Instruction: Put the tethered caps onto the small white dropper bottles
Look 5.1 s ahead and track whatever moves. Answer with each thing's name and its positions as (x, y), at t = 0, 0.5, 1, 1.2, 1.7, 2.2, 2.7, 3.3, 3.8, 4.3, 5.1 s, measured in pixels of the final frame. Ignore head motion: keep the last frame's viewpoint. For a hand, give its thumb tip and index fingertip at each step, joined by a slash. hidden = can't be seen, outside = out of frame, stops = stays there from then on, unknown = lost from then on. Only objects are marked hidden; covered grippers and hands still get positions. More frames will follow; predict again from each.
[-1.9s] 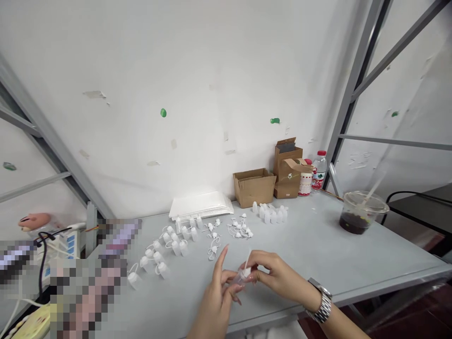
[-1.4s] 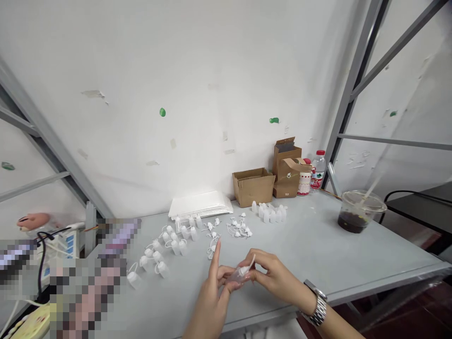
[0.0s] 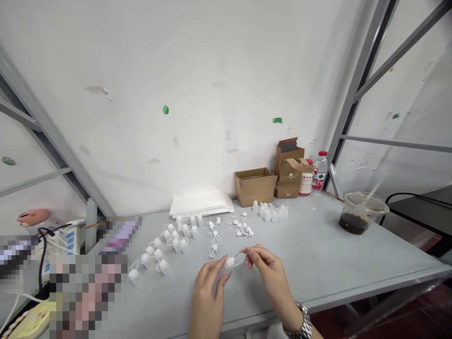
small white dropper bottle with tethered cap: (227, 266) (231, 268) (233, 268) (233, 269) (233, 269) (233, 268) (234, 268) (234, 269) stops
left hand: (224, 273)/(228, 258) (226, 275)/(232, 259) (227, 275)/(234, 260) (228, 277)/(235, 261) (227, 278)/(234, 261) (228, 277)/(233, 260) (227, 276)/(234, 259) (227, 278)/(234, 260) (228, 277)/(234, 258) (227, 277)/(234, 260) (225, 280)/(237, 263)
right hand: (248, 249)/(242, 259) (246, 252)/(243, 267) (247, 253)/(244, 268) (248, 255)/(243, 264) (247, 254)/(244, 265) (247, 254)/(246, 269) (246, 256)/(248, 273) (248, 252)/(246, 268) (247, 253)/(245, 267) (246, 254)/(244, 267) (244, 257)/(247, 275)

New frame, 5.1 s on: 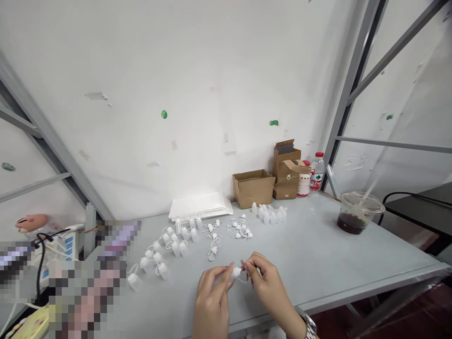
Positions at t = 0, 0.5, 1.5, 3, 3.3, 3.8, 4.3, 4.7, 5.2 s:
small white dropper bottle with tethered cap: (234, 274) (234, 270) (192, 266) (187, 261) (190, 261) (182, 278) (148, 278) stops
small translucent dropper bottle: (283, 215) (283, 215) (283, 215) (290, 218) (288, 218) (289, 216) (255, 260) (232, 275) (234, 276)
left hand: (224, 282)/(236, 265) (231, 277)/(235, 261) (202, 266)/(196, 261) (194, 262)/(182, 255) (194, 262)/(188, 254) (185, 277)/(180, 277) (154, 278)/(151, 278) (150, 298)/(138, 297) (213, 256)/(214, 256)
right hand: (243, 258)/(246, 277) (255, 248)/(249, 254) (248, 260)/(241, 258) (288, 220)/(288, 213) (284, 220)/(285, 215) (288, 220)/(291, 218) (257, 265)/(259, 260) (236, 280)/(236, 275) (237, 284)/(235, 274)

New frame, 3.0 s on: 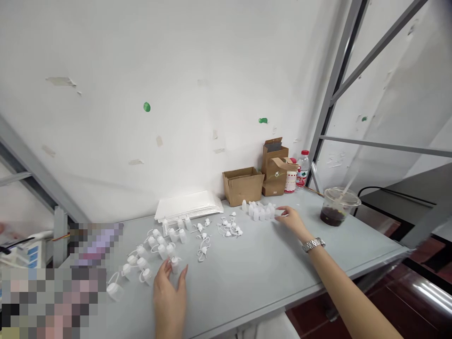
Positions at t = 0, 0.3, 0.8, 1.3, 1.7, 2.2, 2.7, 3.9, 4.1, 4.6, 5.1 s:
small white dropper bottle with tethered cap: (175, 265) (178, 264) (170, 283) (131, 287) stops
small translucent dropper bottle: (278, 214) (277, 214) (278, 212) (246, 258) (223, 276) (225, 277) (217, 277) (224, 276) (227, 278) (222, 274) (227, 278)
white cap tether strap: hidden hidden hidden hidden (199, 257) (200, 257) (207, 261) (212, 273) (217, 273) (214, 257) (212, 262)
left hand: (183, 265)/(169, 258) (182, 265)/(176, 257) (173, 282)/(167, 282) (138, 286)/(134, 286) (133, 309)/(119, 309) (203, 256)/(203, 257) (209, 260)/(211, 259) (223, 265)/(226, 262) (228, 268)/(231, 264) (217, 262)/(223, 259) (223, 266)/(227, 264)
right hand: (276, 216)/(276, 209) (272, 216)/(273, 211) (276, 216)/(279, 214) (247, 262)/(249, 257) (226, 280)/(226, 274) (227, 283)/(225, 274) (218, 287)/(213, 281) (224, 280)/(222, 276) (224, 279)/(221, 278) (224, 278)/(218, 280) (226, 282)/(223, 280)

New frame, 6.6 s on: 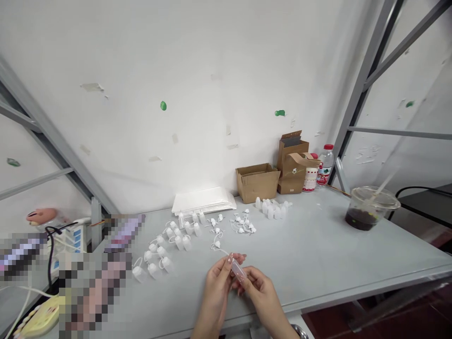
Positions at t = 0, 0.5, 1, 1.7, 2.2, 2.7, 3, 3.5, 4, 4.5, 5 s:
small translucent dropper bottle: (237, 270) (237, 267) (240, 270) (239, 273) (239, 270) (239, 273) (240, 269) (243, 264) stops
white cap tether strap: (224, 252) (226, 250) (229, 256) (225, 256) (226, 251) (224, 255) (229, 249) (235, 245) (231, 246) (237, 242) (237, 242)
left hand: (233, 256)/(239, 256) (229, 253)/(238, 249) (235, 261)/(239, 258) (236, 263)/(239, 262) (236, 262)/(234, 257) (235, 262)/(240, 255) (235, 260)/(238, 251) (210, 249)/(223, 241) (217, 244)/(221, 243) stops
right hand: (238, 273)/(234, 278) (243, 268)/(232, 278) (241, 274)/(237, 280) (241, 275)/(238, 283) (239, 272)/(234, 274) (236, 277)/(234, 275) (241, 273)/(235, 281) (245, 267)/(236, 274) (244, 268)/(234, 269) (242, 269)/(235, 264) (243, 271)/(235, 265)

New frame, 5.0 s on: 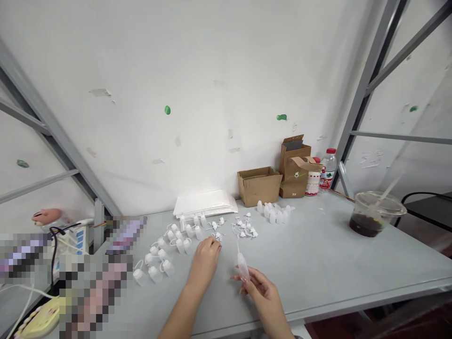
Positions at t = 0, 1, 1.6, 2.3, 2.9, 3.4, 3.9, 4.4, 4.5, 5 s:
small translucent dropper bottle: (243, 267) (238, 277) (239, 276) (240, 275) (241, 275) (241, 273) (241, 272) (242, 275) stops
white cap tether strap: (238, 247) (231, 260) (229, 260) (235, 254) (225, 256) (240, 256) (234, 265) (227, 258) (233, 265) (235, 277)
small white nozzle cap: (219, 242) (231, 262) (230, 263) (231, 265) stops
left hand: (218, 245)/(223, 247) (231, 259)/(230, 258) (230, 261)/(227, 257) (230, 262)/(227, 257) (232, 262)/(228, 257) (230, 261)/(227, 255) (230, 263)/(229, 257) (232, 262)/(230, 258) stops
right hand: (244, 276)/(236, 270) (234, 286)/(237, 284) (238, 284)/(238, 281) (241, 279)/(237, 283) (243, 281)/(240, 280) (244, 274)/(240, 272) (245, 271)/(238, 274) (243, 279)/(241, 282) (247, 275)/(240, 287) (247, 272)/(239, 288)

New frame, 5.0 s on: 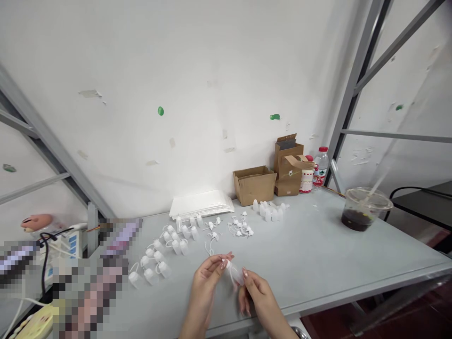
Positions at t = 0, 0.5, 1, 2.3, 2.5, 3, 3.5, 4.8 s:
small translucent dropper bottle: (236, 274) (238, 273) (231, 283) (242, 270) (238, 273) (234, 274) (234, 275) (197, 276)
white cap tether strap: (232, 276) (231, 275) (220, 263) (225, 262) (221, 263) (217, 271) (217, 272) (192, 272)
small white nozzle cap: (227, 264) (227, 265) (220, 279) (233, 261) (229, 265) (226, 268) (226, 269) (199, 270)
left hand: (227, 261)/(227, 259) (231, 275)/(230, 257) (225, 262)/(227, 270) (215, 257)/(219, 248) (213, 257)/(218, 250) (214, 260)/(217, 256) (216, 259)/(220, 257) (186, 280)/(185, 271)
right hand: (243, 270)/(236, 286) (239, 276)/(235, 277) (232, 290)/(231, 284) (249, 267)/(242, 287) (245, 271)/(239, 285) (242, 274)/(237, 286) (240, 275)/(237, 288) (201, 280)/(204, 280)

